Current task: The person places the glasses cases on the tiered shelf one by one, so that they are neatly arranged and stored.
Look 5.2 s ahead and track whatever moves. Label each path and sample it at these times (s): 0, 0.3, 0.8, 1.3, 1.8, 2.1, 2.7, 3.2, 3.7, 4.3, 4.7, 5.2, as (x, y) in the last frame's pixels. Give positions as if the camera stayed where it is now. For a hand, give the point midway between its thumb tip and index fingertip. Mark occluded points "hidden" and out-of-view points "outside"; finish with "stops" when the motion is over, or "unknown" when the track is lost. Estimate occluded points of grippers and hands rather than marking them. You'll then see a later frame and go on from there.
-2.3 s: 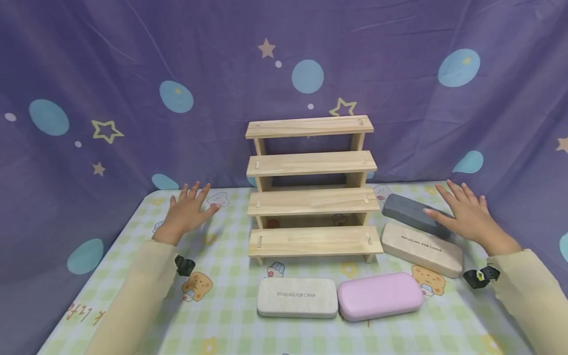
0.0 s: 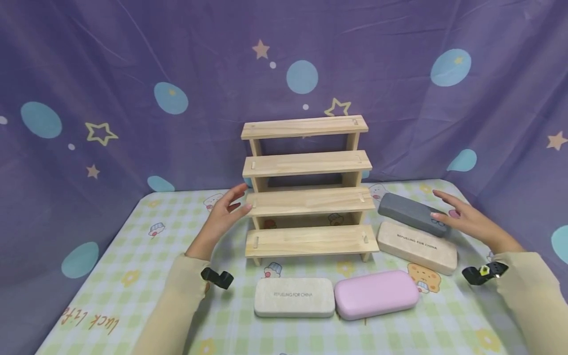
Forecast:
dark gray glasses case: (414, 214) (414, 214) (414, 214) (414, 214) (414, 214) (414, 212) (414, 212) (416, 212) (425, 204) (425, 187) (423, 175) (424, 156)
right hand: (428, 201) (428, 204) (429, 209) (428, 213) (426, 216) (423, 218) (423, 218) (427, 218) (435, 209) (436, 192) (434, 179) (437, 160)

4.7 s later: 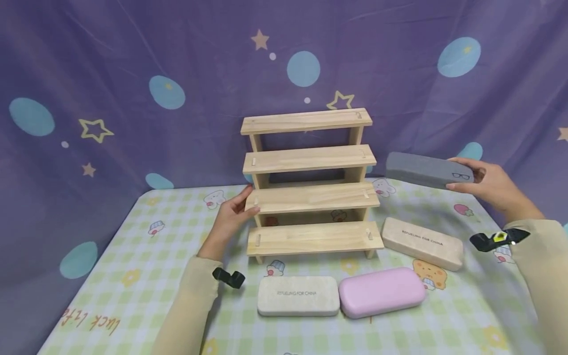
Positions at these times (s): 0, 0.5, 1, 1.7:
dark gray glasses case: (430, 171) (431, 151) (408, 137) (359, 123)
right hand: (441, 174) (444, 154) (420, 140) (372, 122)

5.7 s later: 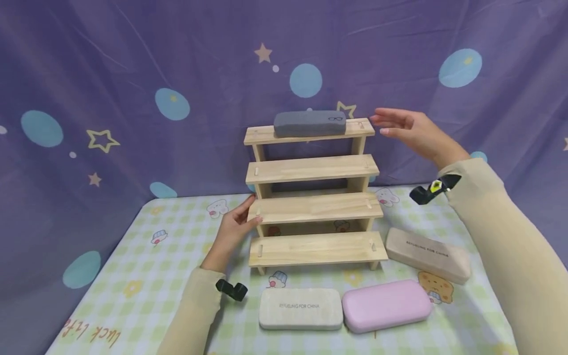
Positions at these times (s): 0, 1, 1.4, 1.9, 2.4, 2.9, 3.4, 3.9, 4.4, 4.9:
right hand: (370, 121) (419, 225) (429, 242) (437, 247) (440, 245) (438, 251) (435, 254) (435, 256) (435, 256) (435, 249)

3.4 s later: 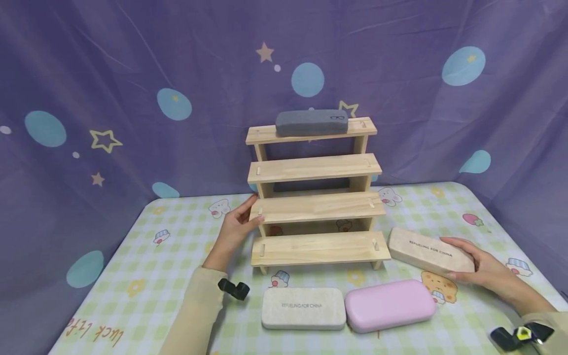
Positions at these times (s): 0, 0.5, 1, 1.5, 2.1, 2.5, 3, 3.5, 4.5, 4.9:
beige glasses case: (431, 254) (431, 254) (431, 253) (431, 249) (431, 236) (439, 230) (445, 218) (421, 206) (356, 169) (334, 162)
right hand: (439, 254) (438, 256) (439, 255) (438, 249) (439, 234) (447, 228) (454, 218) (432, 204) (365, 165) (343, 155)

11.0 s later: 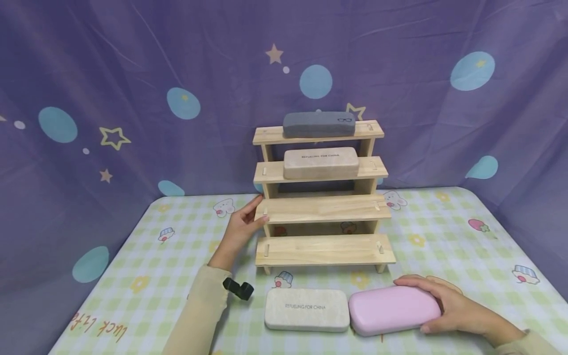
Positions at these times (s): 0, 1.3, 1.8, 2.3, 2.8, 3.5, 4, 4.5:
pink glasses case: (395, 310) (397, 305) (396, 286) (384, 257) (372, 228) (346, 206) (334, 202) (328, 202)
right hand: (402, 303) (407, 299) (408, 282) (394, 255) (381, 226) (355, 203) (341, 199) (335, 199)

